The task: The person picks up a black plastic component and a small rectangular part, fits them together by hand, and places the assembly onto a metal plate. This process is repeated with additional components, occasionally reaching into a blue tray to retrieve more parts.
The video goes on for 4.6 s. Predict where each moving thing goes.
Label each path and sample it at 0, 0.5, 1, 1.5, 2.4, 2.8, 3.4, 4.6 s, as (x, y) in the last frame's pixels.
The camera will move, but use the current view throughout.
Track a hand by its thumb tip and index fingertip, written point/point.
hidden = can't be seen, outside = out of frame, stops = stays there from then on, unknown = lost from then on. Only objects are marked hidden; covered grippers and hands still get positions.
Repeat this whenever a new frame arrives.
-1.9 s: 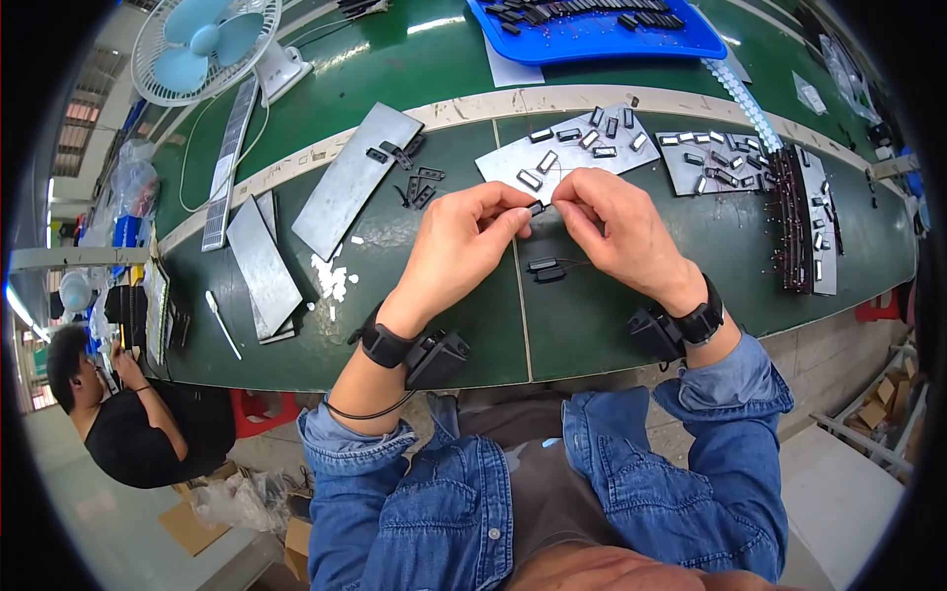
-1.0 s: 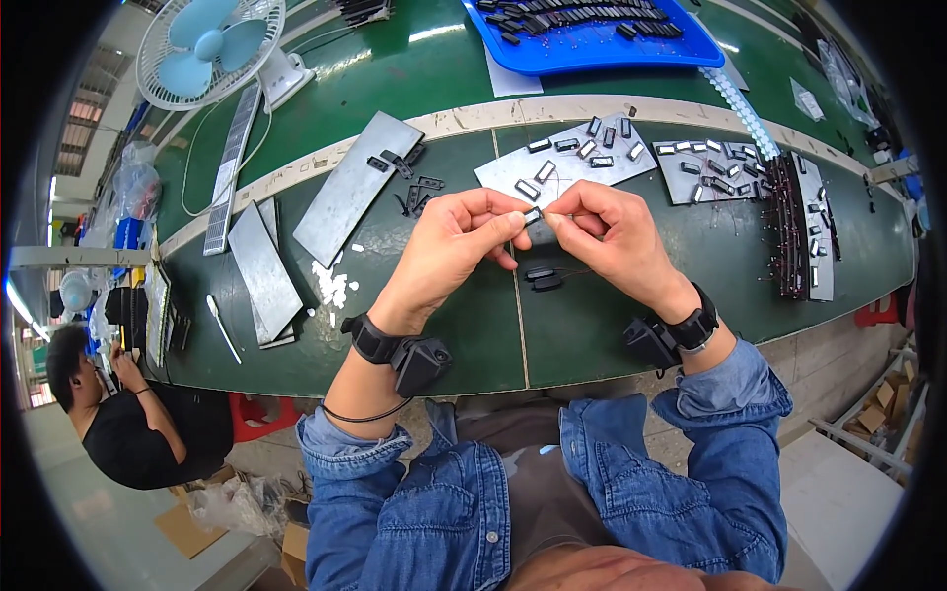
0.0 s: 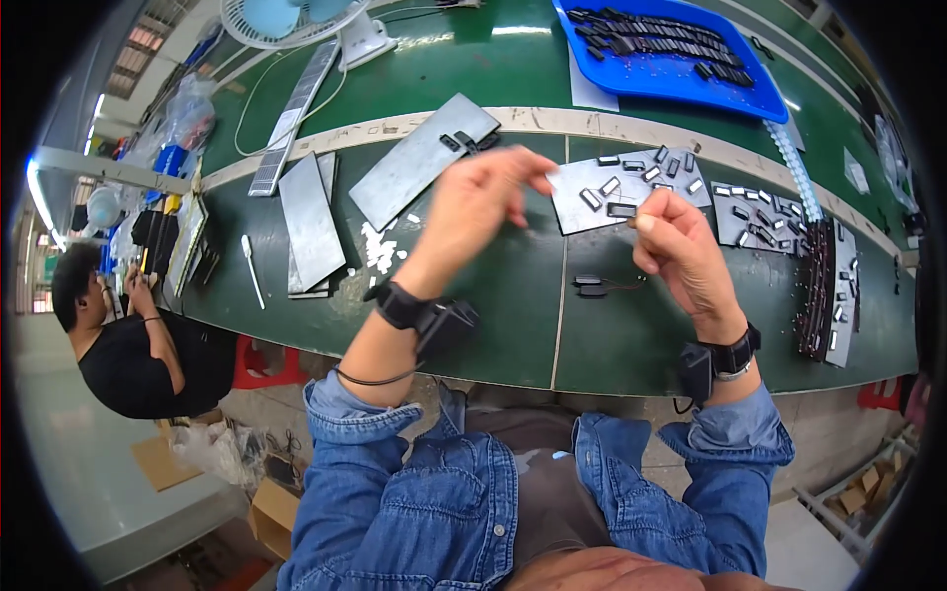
small rectangular wired speaker: (621, 210) (603, 206) (616, 187) (615, 188) (594, 219) (593, 221) (590, 220) (602, 219)
black plastic housing: hidden (497, 167) (560, 186) (580, 194) (591, 217) (590, 217) (586, 216) (602, 217)
left hand: (543, 177)/(558, 184) (488, 172)/(494, 168) (550, 201)/(559, 188) (571, 211)/(587, 187) (583, 229)/(590, 204) (582, 228)/(587, 207) (579, 229)/(582, 207) (599, 243)/(606, 235)
right hand: (634, 220)/(640, 228) (623, 216)/(622, 221) (640, 201)/(628, 200) (633, 202)/(627, 205) (605, 227)/(603, 230) (606, 231)/(605, 231) (608, 228)/(601, 225) (614, 219)/(614, 180)

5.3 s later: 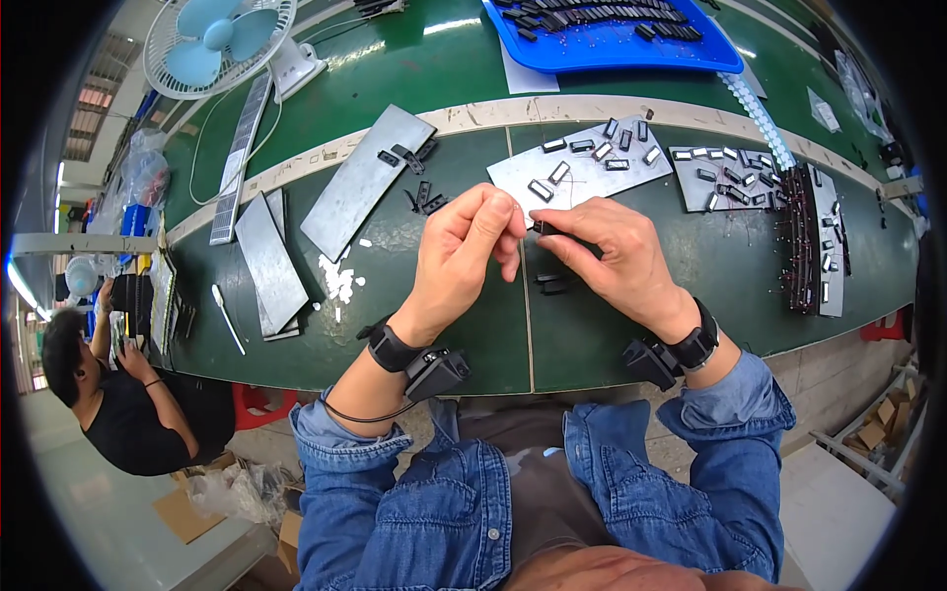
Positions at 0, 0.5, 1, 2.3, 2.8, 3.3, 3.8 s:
small rectangular wired speaker: (543, 228) (538, 250) (560, 211) (549, 275) stops
black plastic housing: (543, 228) (538, 250) (560, 211) (549, 275) stops
small rectangular wired speaker: (540, 191) (540, 191) (540, 191) (540, 191) (540, 191) (538, 199) (539, 210)
left hand: (508, 203)/(521, 231) (508, 226)/(511, 258) (528, 214)/(529, 205) (544, 313)/(536, 299) (520, 231)/(513, 216) (535, 212)/(531, 189) (534, 214)/(540, 195)
right hand: (553, 244)/(541, 215) (553, 261)/(539, 241) (563, 226)/(543, 199) (582, 186)/(564, 180) (598, 172)/(579, 165) (573, 197)/(558, 173) (562, 218)/(554, 223)

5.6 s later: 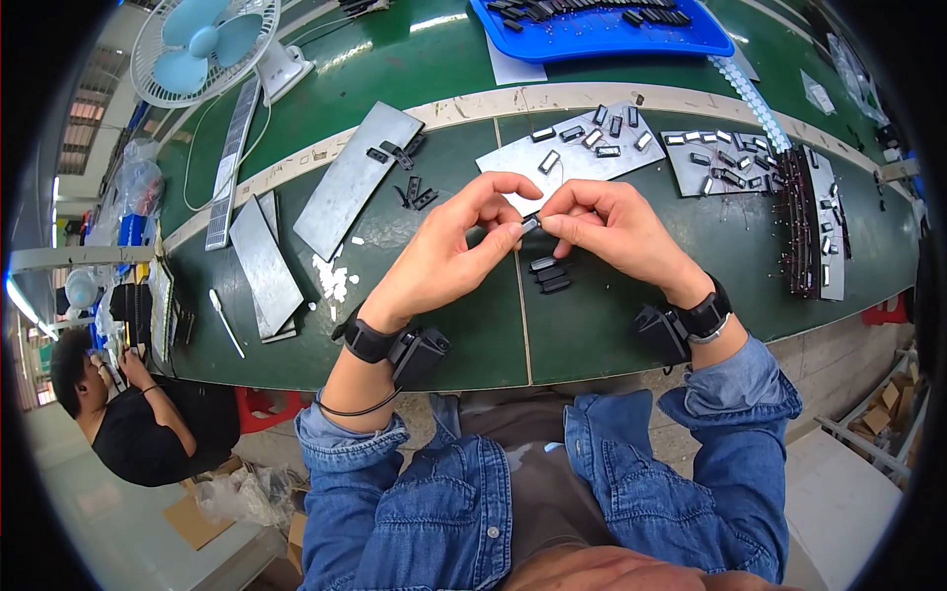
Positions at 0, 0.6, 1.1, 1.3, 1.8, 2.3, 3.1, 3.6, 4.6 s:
small rectangular wired speaker: (530, 225) (551, 232) (543, 188) (548, 172) (562, 154) (546, 190) (538, 202) (545, 205) (542, 263)
black plastic housing: (425, 198) (426, 195) (427, 193) (468, 175) (551, 196) (537, 190) (533, 202) (545, 204) (542, 263)
left hand: (514, 230)/(528, 191) (496, 225)/(505, 208) (426, 201)/(422, 190) (464, 188)/(459, 178) (531, 203)/(552, 179) (519, 203)/(532, 173) (529, 215)/(531, 191) (528, 220)/(522, 201) (547, 313)/(527, 307)
right hand: (548, 225)/(546, 225) (565, 234)/(565, 240) (566, 201)/(562, 202) (571, 187)/(560, 186) (589, 170)/(578, 173) (562, 191)/(559, 195) (550, 204)/(548, 207) (555, 214)/(545, 172) (572, 195)/(557, 190)

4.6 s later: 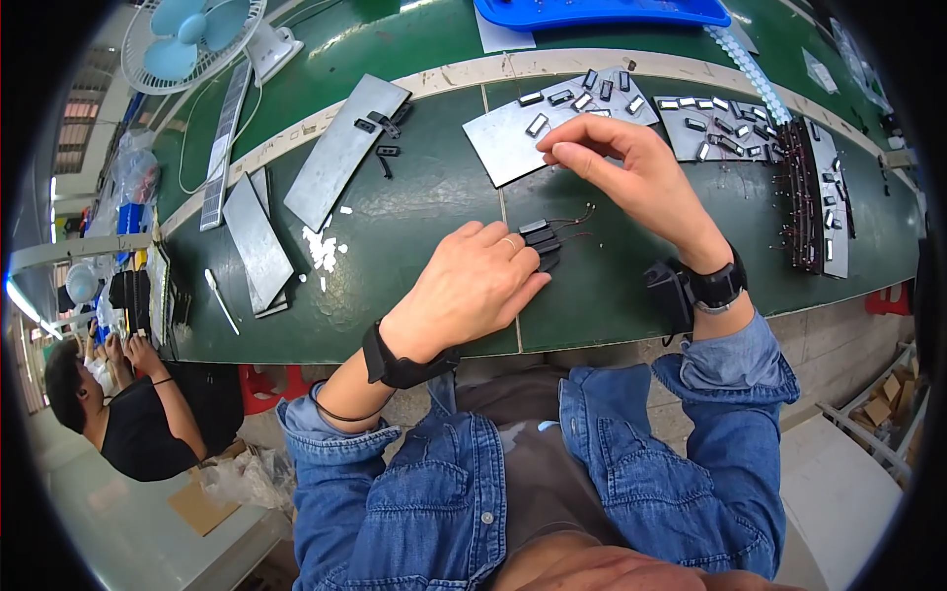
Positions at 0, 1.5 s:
small rectangular wired speaker: (536, 126) (522, 168)
left hand: (539, 279)/(518, 273) (513, 173)/(513, 159)

